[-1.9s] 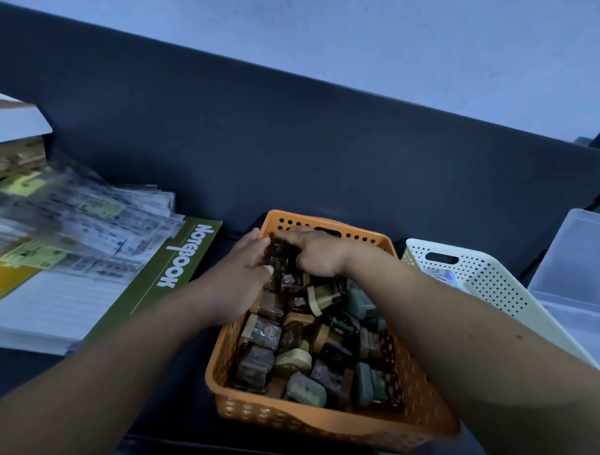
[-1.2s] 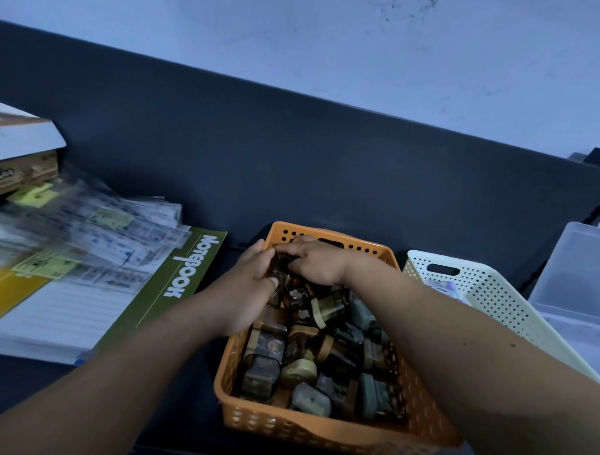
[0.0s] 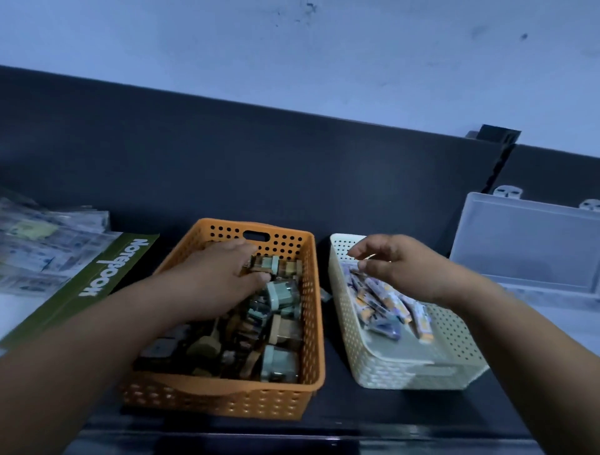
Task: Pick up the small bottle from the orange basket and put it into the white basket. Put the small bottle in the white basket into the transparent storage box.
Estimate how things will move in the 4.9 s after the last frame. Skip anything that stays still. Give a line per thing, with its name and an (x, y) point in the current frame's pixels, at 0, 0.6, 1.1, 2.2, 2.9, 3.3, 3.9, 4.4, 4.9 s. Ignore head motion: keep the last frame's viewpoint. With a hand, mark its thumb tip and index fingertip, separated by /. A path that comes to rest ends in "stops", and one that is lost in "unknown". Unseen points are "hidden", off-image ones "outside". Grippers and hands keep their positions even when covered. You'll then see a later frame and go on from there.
small white-labelled bottle: (324, 295) (324, 295) (324, 295) (307, 294) hidden hidden hidden hidden hidden
small orange-capped bottle: hidden hidden hidden hidden hidden hidden (472, 269) (535, 274) (525, 288)
left hand: (272, 271)/(260, 237) (367, 279)/(370, 247) (323, 295)/(321, 257) (237, 268)/(231, 242) (364, 272)/(354, 235) (386, 297)/(388, 280) (404, 300)/(390, 295) (479, 269)/(482, 261) (485, 269)/(492, 269)
right hand: (357, 262)/(348, 259) (386, 295)/(393, 293) (340, 272)/(331, 262) (303, 289)/(294, 279) (417, 291)/(402, 276) (387, 301)/(394, 302) (462, 260)/(458, 270) (533, 260)/(536, 263) (502, 273)/(505, 278)

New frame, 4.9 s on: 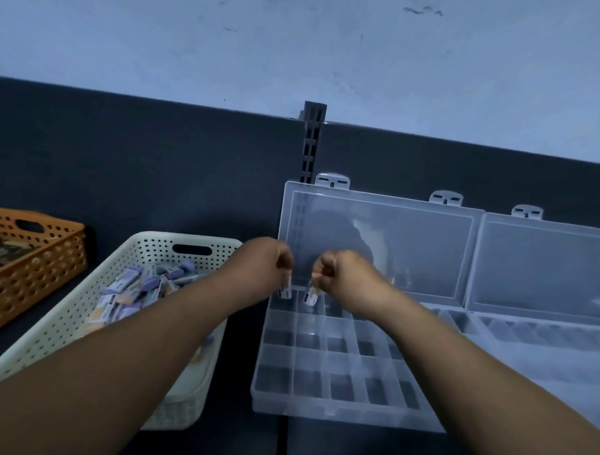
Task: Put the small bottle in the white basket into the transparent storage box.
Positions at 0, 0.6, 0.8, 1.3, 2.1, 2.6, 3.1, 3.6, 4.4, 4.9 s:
small orange-capped bottle: (286, 286) (285, 298) (285, 297) (285, 293) (278, 291) stops
small teal-capped bottle: hidden hidden hidden hidden hidden hidden (147, 293) (185, 262) (345, 283) (336, 298)
small orange-capped bottle: hidden hidden hidden hidden (193, 342) (194, 344) (183, 341) (236, 273) (370, 289) (364, 305)
left hand: (287, 271)/(293, 272) (287, 278)/(294, 279) (287, 278)/(291, 280) (283, 282)/(288, 272) (161, 313)/(176, 289) (158, 342)/(177, 291) (155, 320)/(155, 289) (174, 249)/(201, 269) (340, 271)/(345, 277) (333, 285)/(340, 282)
right hand: (316, 277)/(315, 282) (309, 284)/(306, 286) (307, 286)/(308, 287) (307, 289)/(312, 282) (191, 318)/(181, 293) (192, 342)/(190, 323) (187, 333)/(189, 322) (227, 265)/(219, 257) (369, 281)/(373, 280) (365, 298)/(366, 298)

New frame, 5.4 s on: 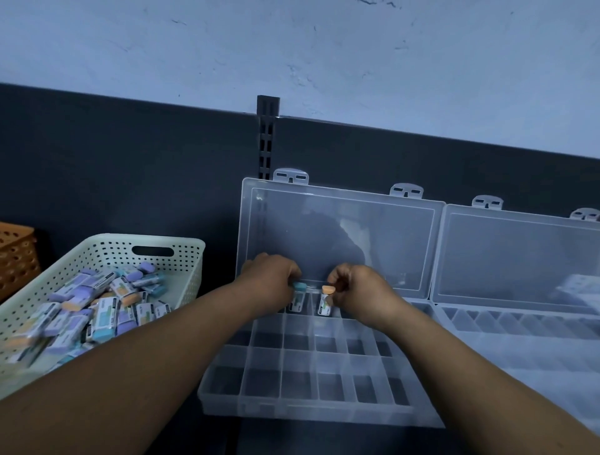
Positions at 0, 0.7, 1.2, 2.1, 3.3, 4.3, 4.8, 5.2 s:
small purple-capped bottle: hidden hidden hidden hidden (332, 273) (345, 302) (357, 304) (357, 304)
small orange-capped bottle: hidden hidden hidden (145, 270) (382, 284) (376, 305) stops
left hand: (290, 288)/(301, 279) (160, 265)/(169, 244) (93, 325)/(100, 308) (91, 293)/(112, 289) (336, 259)/(343, 256) (355, 288)/(356, 285) (328, 275)/(332, 257) (164, 267)/(172, 241)
right hand: (328, 300)/(329, 289) (203, 277)/(200, 252) (140, 345)/(136, 314) (147, 268)/(164, 273) (381, 268)/(383, 277) (370, 295)/(370, 295) (358, 281)/(357, 270) (212, 285)/(207, 241)

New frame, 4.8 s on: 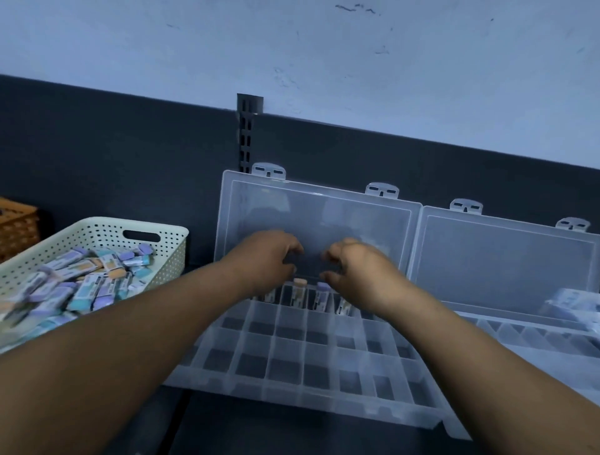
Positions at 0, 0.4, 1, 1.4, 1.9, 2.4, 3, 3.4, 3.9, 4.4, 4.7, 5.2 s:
small teal-capped bottle: hidden hidden hidden hidden (86, 236) (270, 255) (376, 286) (368, 297) (362, 302) stops
small purple-capped bottle: hidden hidden hidden hidden (89, 247) (305, 256) (408, 296) (400, 306) (402, 308) (385, 305) (373, 302) (373, 302)
left hand: (293, 265)/(301, 250) (134, 246)/(146, 223) (74, 309)/(94, 280) (72, 294)/(86, 285) (92, 232)/(91, 237) (271, 240)/(275, 242) (375, 273)/(381, 272) (368, 286)/(375, 283) (356, 289)/(365, 279) (294, 258)/(299, 214) (149, 248)/(154, 197) (49, 295)/(57, 280)
right hand: (320, 273)/(323, 263) (172, 263)/(175, 224) (94, 304)/(96, 276) (99, 283)/(102, 280) (123, 238)/(128, 245) (314, 244)/(316, 249) (401, 285)/(403, 289) (391, 294)/(389, 299) (394, 299)/(394, 299) (306, 265)/(310, 219) (171, 257)/(184, 205) (80, 295)/(97, 271)

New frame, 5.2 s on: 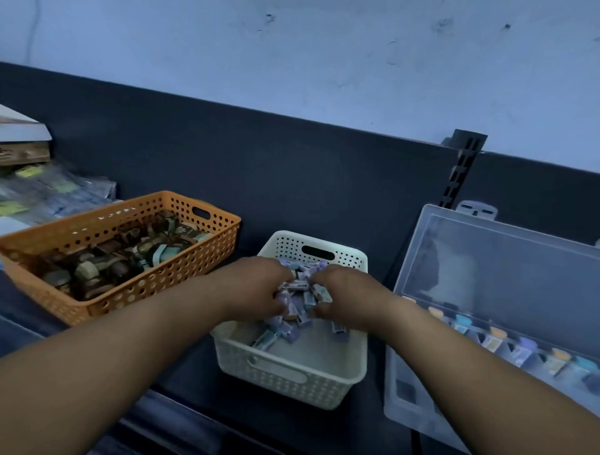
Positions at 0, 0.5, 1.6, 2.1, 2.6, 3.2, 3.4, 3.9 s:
small purple-capped bottle: hidden (286, 308) (402, 272) (433, 294) (412, 325) (405, 340) (406, 340) (406, 346)
small orange-capped bottle: hidden hidden (435, 289) (461, 325) (438, 350) (435, 355) (435, 351) (435, 357)
left hand: (288, 306)/(288, 292) (284, 323)/(291, 296) (394, 287)/(399, 276) (446, 290)/(449, 290) (427, 319)/(431, 320) (413, 327)/(417, 331) (415, 327)/(420, 329) (343, 280)/(348, 252)
right hand: (307, 310)/(309, 287) (309, 294)/(311, 271) (452, 291)/(447, 283) (474, 321)/(474, 318) (447, 334)/(442, 335) (446, 341)/(443, 342) (445, 345)/(442, 341) (390, 300)/(382, 261)

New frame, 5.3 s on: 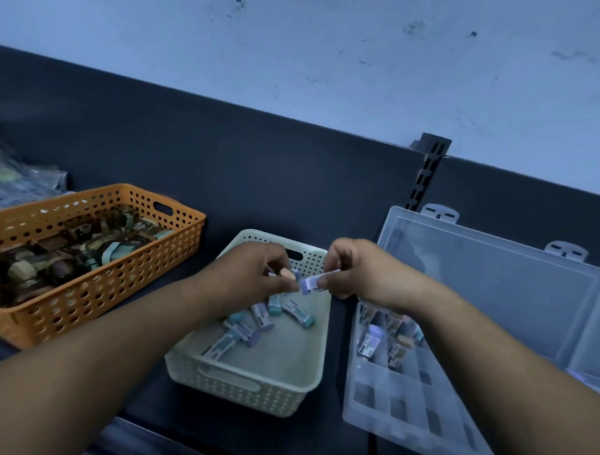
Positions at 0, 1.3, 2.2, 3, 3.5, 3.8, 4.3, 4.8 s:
small orange-capped bottle: (284, 275) (441, 347) (432, 369) hidden hidden hidden (428, 361) (428, 361)
small purple-capped bottle: (317, 282) (469, 371) (462, 376) hidden hidden hidden (456, 374) (456, 374)
small orange-capped bottle: hidden hidden hidden hidden hidden hidden (320, 255) (483, 328)
small teal-capped bottle: hidden hidden hidden hidden hidden hidden (349, 263) (518, 335)
left hand: (301, 284)/(291, 279) (455, 342)/(455, 336) (452, 358)/(446, 349) (280, 295)/(277, 284) (264, 297)/(263, 291) (268, 295)/(268, 290) (331, 272)/(328, 251) (482, 312)/(480, 312)
right hand: (313, 283)/(328, 276) (473, 358)/(480, 361) (468, 367)/(476, 361) (298, 306)/(294, 265) (295, 323)/(288, 289) (296, 301)/(288, 292) (346, 262)/(333, 254) (531, 335)/(522, 325)

